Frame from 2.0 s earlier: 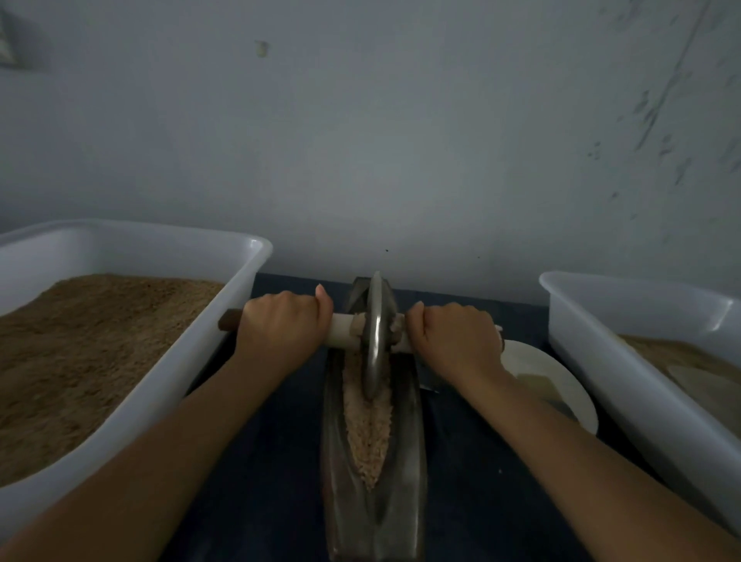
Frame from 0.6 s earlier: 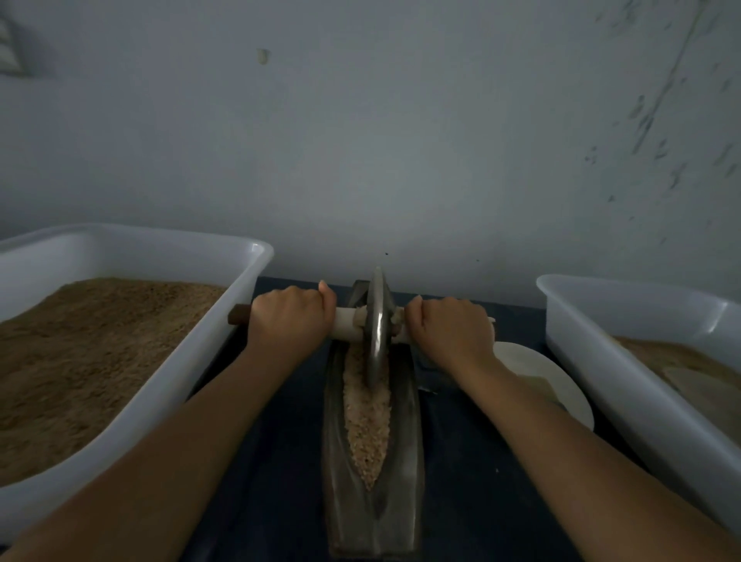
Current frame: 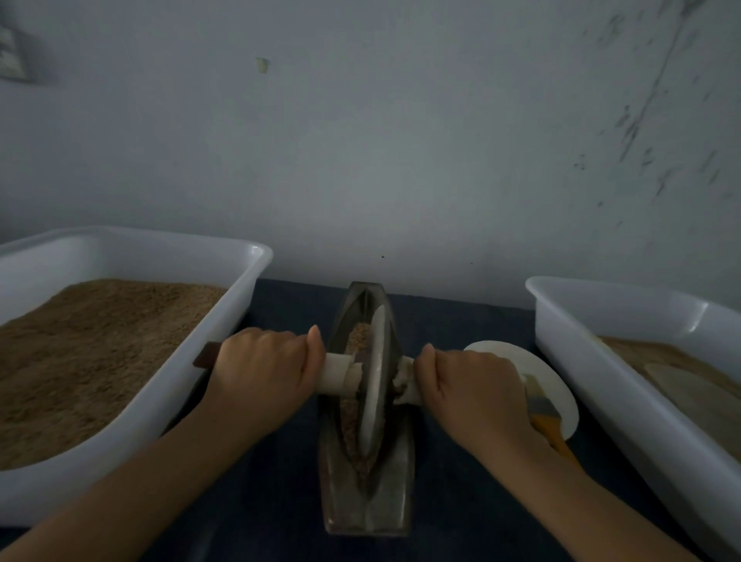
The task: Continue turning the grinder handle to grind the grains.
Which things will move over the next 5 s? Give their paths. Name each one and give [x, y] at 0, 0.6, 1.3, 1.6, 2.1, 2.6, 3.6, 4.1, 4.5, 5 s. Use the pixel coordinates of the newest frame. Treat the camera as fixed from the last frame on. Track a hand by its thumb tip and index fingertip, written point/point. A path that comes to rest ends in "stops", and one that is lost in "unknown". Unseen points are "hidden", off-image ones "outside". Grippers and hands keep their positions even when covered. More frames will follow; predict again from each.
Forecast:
metal grinding wheel with wooden axle handle: [375, 379] [367, 327] [371, 368] [372, 329] [369, 356] [371, 356] [374, 375] [373, 321] [373, 361] [371, 352]
left hand: [269, 406]/[289, 352] [273, 357]/[292, 304] [266, 390]/[289, 335] [272, 354]/[296, 299] [286, 352]/[293, 328] [270, 358]/[293, 317] [284, 383]/[291, 350] [279, 342]/[297, 291] [285, 372]/[291, 338] [271, 361]/[288, 321]
right hand: [427, 342]/[443, 389] [409, 296]/[421, 328] [419, 332]/[434, 379] [415, 302]/[428, 339] [418, 325]/[438, 370] [418, 324]/[435, 368] [422, 341]/[441, 387] [415, 295]/[426, 330] [419, 327]/[438, 372] [417, 324]/[437, 367]

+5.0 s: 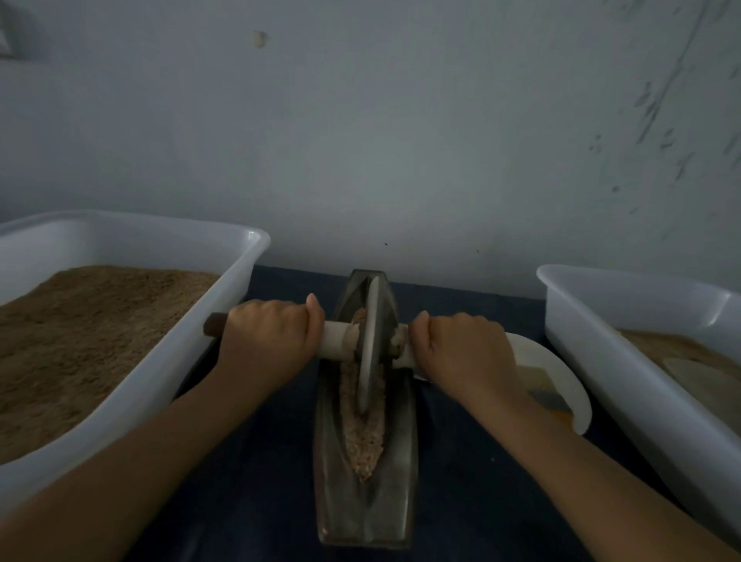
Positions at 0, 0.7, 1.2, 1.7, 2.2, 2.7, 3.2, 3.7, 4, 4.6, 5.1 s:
metal grinding wheel with wooden axle handle: [372, 343] [373, 365] [373, 329] [372, 335] [372, 356] [372, 316] [373, 373] [372, 315] [370, 330] [371, 354] [373, 321]
left hand: [267, 351]/[284, 310] [293, 349]/[287, 349] [269, 352]/[288, 302] [302, 305]/[293, 326] [270, 342]/[284, 317] [276, 340]/[291, 286] [313, 330]/[289, 370] [279, 312]/[294, 283] [291, 327]/[292, 306] [270, 343]/[283, 320] [271, 343]/[291, 287]
right hand: [421, 313]/[441, 359] [427, 328]/[443, 375] [425, 301]/[441, 345] [421, 306]/[440, 350] [424, 317]/[446, 367] [419, 290]/[432, 325] [429, 337]/[451, 384] [422, 286]/[434, 327] [422, 303]/[440, 345] [424, 318]/[445, 367] [420, 294]/[438, 336]

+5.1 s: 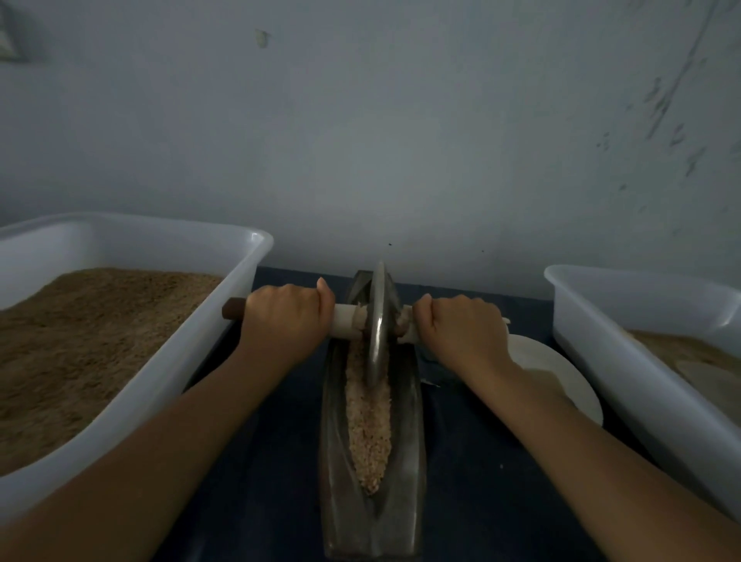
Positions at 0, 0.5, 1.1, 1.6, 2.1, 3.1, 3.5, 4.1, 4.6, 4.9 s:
metal grinding wheel with wooden axle handle: [379, 323] [382, 379] [380, 315] [377, 365] [376, 335] [378, 366] [378, 316] [379, 380] [376, 324] [373, 323]
left hand: [275, 345]/[295, 289] [280, 404]/[289, 353] [277, 329]/[298, 280] [290, 345]/[291, 339] [293, 314]/[296, 305] [272, 365]/[289, 325] [287, 315]/[302, 276] [303, 362]/[294, 373] [279, 334]/[296, 286] [279, 338]/[293, 300]
right hand: [427, 296]/[445, 339] [441, 344]/[460, 394] [427, 288]/[441, 327] [437, 326]/[454, 378] [431, 305]/[449, 352] [433, 329]/[457, 378] [429, 287]/[440, 321] [439, 343]/[463, 393] [428, 294]/[443, 339] [426, 292]/[437, 329]

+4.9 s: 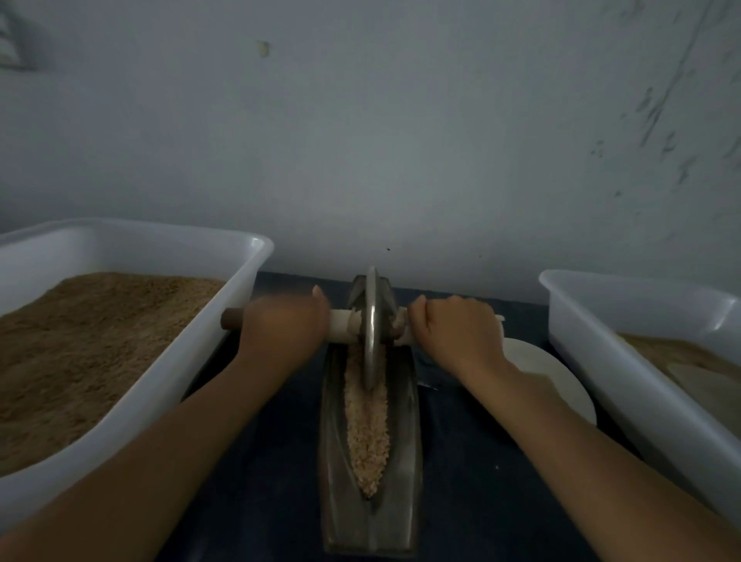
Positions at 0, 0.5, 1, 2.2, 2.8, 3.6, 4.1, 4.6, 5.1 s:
metal grinding wheel with wooden axle handle: [372, 327] [377, 376] [377, 326] [379, 316] [377, 379] [373, 333] [372, 375] [376, 317] [375, 371]
left hand: [279, 342]/[293, 304] [290, 390]/[293, 348] [310, 305]/[326, 267] [287, 315]/[299, 284] [276, 405]/[289, 359] [269, 368]/[292, 306] [278, 400]/[287, 360] [299, 325]/[309, 270] [306, 370]/[286, 365]
right hand: [423, 297]/[434, 333] [430, 336]/[446, 385] [419, 321]/[427, 336] [420, 291]/[427, 322] [425, 340]/[441, 393] [413, 302]/[428, 340] [419, 336]/[440, 391] [413, 286]/[424, 325] [421, 334]/[441, 387]

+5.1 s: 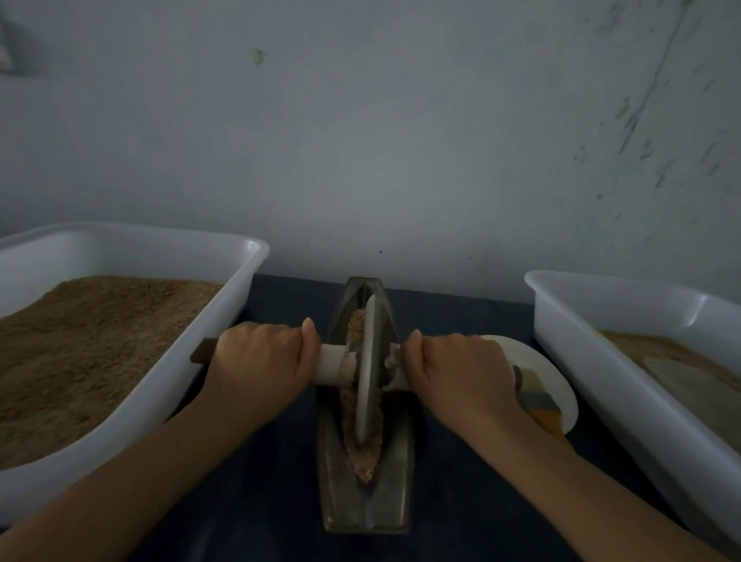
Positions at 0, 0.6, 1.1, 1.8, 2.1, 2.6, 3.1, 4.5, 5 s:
metal grinding wheel with wooden axle handle: [369, 367] [369, 320] [372, 349] [367, 335] [369, 319] [371, 377] [370, 322] [374, 321] [372, 373]
left hand: [303, 367]/[284, 363] [307, 305]/[300, 274] [265, 364]/[288, 321] [279, 343]/[296, 283] [308, 311]/[321, 259] [306, 369]/[321, 307] [284, 329]/[299, 279] [314, 303]/[330, 259] [321, 329]/[306, 369]
right hand: [413, 331]/[432, 381] [408, 294]/[416, 325] [411, 316]/[431, 361] [407, 304]/[423, 340] [406, 293]/[418, 327] [419, 338]/[433, 386] [407, 295]/[421, 331] [410, 293]/[418, 324] [421, 338]/[440, 382]

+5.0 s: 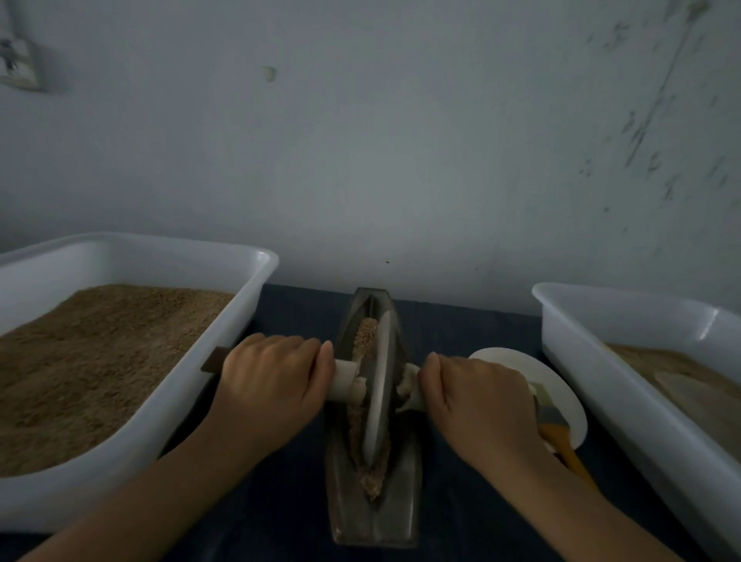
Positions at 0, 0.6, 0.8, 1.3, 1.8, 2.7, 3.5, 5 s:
metal grinding wheel with wooden axle handle: [380, 385] [381, 334] [378, 339] [379, 384] [377, 334] [376, 346] [380, 381] [375, 344]
left hand: [330, 340]/[314, 380] [334, 292]/[321, 320] [340, 304]/[330, 317] [331, 340]/[315, 381] [294, 338]/[309, 305] [323, 306]/[313, 325] [329, 341]/[309, 378] [316, 369]/[317, 341]
right hand: [428, 350]/[447, 395] [419, 307]/[430, 341] [416, 320]/[428, 353] [429, 356]/[440, 398] [421, 307]/[431, 347] [420, 316]/[433, 358] [426, 346]/[443, 391] [429, 380]/[435, 358]

